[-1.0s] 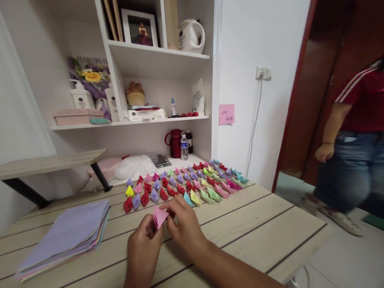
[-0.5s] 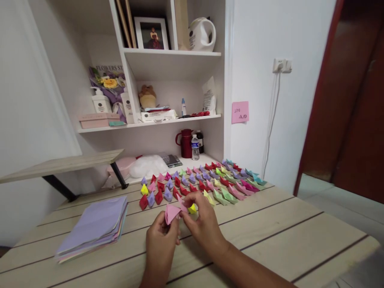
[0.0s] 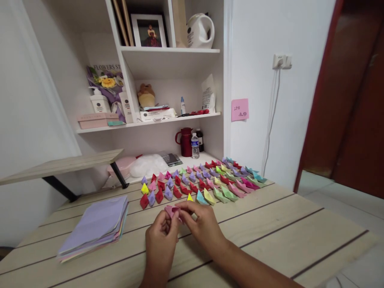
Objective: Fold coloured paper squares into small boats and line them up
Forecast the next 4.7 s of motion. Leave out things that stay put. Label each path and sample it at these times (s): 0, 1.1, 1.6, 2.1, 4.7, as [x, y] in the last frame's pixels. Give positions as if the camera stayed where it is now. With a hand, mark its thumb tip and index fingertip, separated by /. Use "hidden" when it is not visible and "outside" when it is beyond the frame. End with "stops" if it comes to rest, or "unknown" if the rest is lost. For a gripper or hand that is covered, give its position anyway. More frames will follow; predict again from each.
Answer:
pink folded paper: [172, 213] outside [227, 287] [228, 283] outside
left hand: [178, 214]/[177, 222] outside/[200, 287] unknown
right hand: [181, 212]/[175, 211] outside [224, 275]/[225, 287] [220, 276]/[232, 285] outside

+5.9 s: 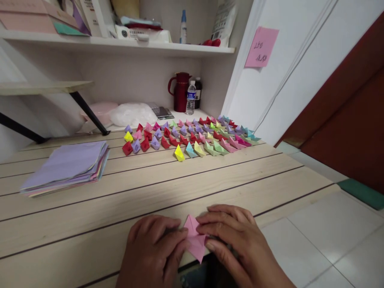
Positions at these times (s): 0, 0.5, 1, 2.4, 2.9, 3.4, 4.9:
pink folded paper: [194, 238] [193, 238] [196, 230] [202, 271] [199, 260] [195, 249] [193, 230]
left hand: [180, 241]/[189, 232] [176, 229]/[182, 231] [173, 224]/[178, 221] unknown
right hand: [207, 242]/[196, 227] [201, 221]/[203, 228] [209, 221]/[200, 212] [216, 261]/[209, 271] unknown

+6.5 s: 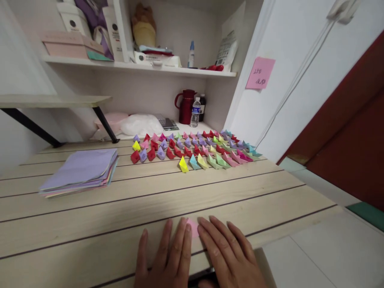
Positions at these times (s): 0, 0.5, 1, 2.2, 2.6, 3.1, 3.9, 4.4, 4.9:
pink folded paper: [193, 228] [191, 213] [188, 195] [167, 179] [164, 181] [165, 185] [170, 183] [172, 178] [168, 177]

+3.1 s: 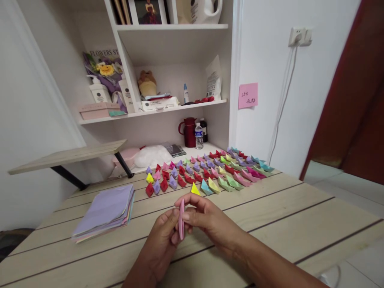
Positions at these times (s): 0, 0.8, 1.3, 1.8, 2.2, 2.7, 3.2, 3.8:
pink folded paper: [182, 219] [186, 215] [187, 210] [183, 209] [181, 210] [184, 215] [179, 213] [178, 215]
left hand: [181, 206]/[188, 226] [181, 207]/[182, 223] [178, 203]/[183, 201] [189, 213]/[189, 202] [187, 214]/[183, 201] [182, 210]/[185, 219] [178, 208]/[179, 216] [177, 210]/[181, 217]
right hand: [182, 217]/[179, 207] [186, 214]/[182, 195] [189, 209]/[192, 209] [188, 208]/[187, 212] [179, 208]/[182, 205] [182, 211]/[183, 210] [185, 195]/[178, 206] [177, 212]/[184, 223]

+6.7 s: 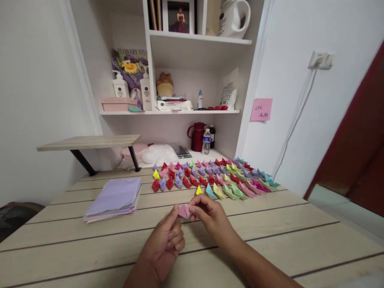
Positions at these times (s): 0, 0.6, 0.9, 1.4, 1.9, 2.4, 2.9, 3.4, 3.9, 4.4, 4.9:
left hand: [177, 203]/[177, 225] [179, 207]/[178, 221] [178, 207]/[177, 224] [180, 206]/[179, 221] [184, 207]/[181, 218] [184, 209]/[181, 221] [183, 207]/[180, 221] [181, 206]/[183, 220] [182, 206]/[180, 218] [183, 206]/[181, 218] [182, 215]/[183, 203]
right hand: [189, 207]/[190, 212] [188, 211]/[185, 208] [184, 218]/[184, 203] [192, 219]/[184, 204] [193, 218]/[189, 211] [194, 219]/[184, 209] [195, 216]/[187, 204] [193, 216]/[186, 206] [195, 215]/[187, 211] [194, 211]/[190, 214] [195, 212]/[192, 214]

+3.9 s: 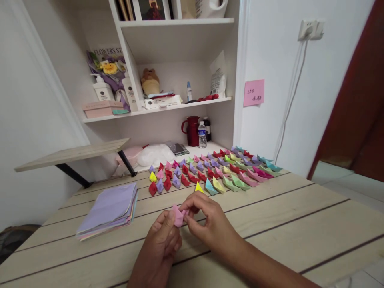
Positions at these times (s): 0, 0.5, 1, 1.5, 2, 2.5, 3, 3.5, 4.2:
pink folded paper: [178, 216] [179, 215] [184, 217] [183, 221] [184, 221] [187, 223] [196, 222] [193, 227] [199, 232]
left hand: [175, 211]/[175, 224] [176, 211]/[178, 223] [179, 219]/[179, 206] [184, 226]/[187, 222] [185, 226]/[188, 220] [190, 224]/[188, 222] [187, 223]/[187, 217] [193, 228]/[197, 229] [194, 237]/[197, 234]
right hand: [192, 218]/[181, 216] [190, 214]/[186, 218] [193, 213]/[190, 217] [190, 216]/[188, 219] [191, 218]/[189, 220] [195, 220]/[191, 220] [202, 217]/[198, 219] [199, 222]/[197, 224] [203, 226]/[199, 228]

